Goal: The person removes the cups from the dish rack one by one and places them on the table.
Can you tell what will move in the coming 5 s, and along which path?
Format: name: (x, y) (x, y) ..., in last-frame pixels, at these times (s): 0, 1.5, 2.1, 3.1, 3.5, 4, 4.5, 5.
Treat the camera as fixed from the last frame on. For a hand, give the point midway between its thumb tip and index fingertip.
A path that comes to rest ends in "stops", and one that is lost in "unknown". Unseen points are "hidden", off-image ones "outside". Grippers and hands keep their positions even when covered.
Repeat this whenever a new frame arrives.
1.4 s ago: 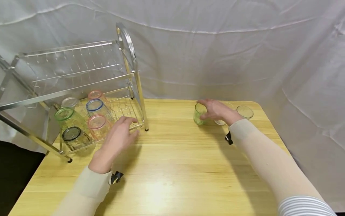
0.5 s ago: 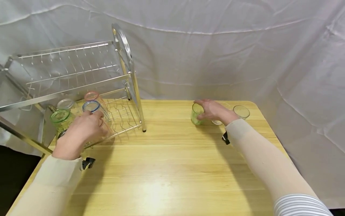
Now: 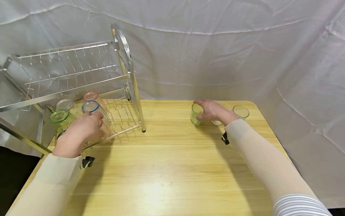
large pink glass cup: (101, 128) (138, 137) (155, 135) (169, 132) (170, 132) (170, 133) (172, 132) (177, 120)
left hand: (105, 126) (141, 134) (155, 134) (167, 131) (168, 132) (168, 133) (165, 132) (143, 124)
right hand: (196, 110) (196, 108) (192, 112) (178, 127) (178, 130) (177, 130) (180, 129) (186, 117)

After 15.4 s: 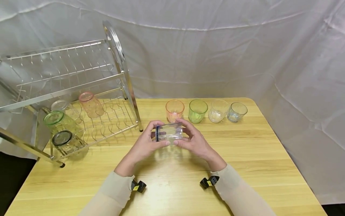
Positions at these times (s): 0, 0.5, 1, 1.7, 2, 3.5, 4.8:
blue glass cup: (169, 133) (173, 133) (178, 131) (177, 131) (176, 131) stops
left hand: (168, 133) (159, 133) (132, 128) (130, 133) (131, 134) (131, 134) (100, 97)
right hand: (176, 131) (179, 131) (183, 127) (175, 126) (172, 128) stops

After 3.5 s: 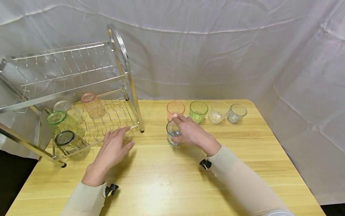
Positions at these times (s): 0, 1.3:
left hand: (133, 134) (102, 98)

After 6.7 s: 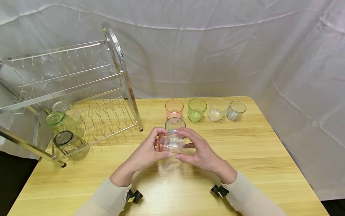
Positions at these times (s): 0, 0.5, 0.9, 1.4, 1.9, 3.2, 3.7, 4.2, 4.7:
small pink glass cup: (170, 143) (175, 141) (184, 133) (198, 125) (204, 124) (200, 130) stops
left hand: (171, 143) (170, 142) (152, 135) (130, 127) (130, 129) stops
right hand: (178, 144) (182, 142) (191, 134) (203, 123) (207, 122) (196, 125) stops

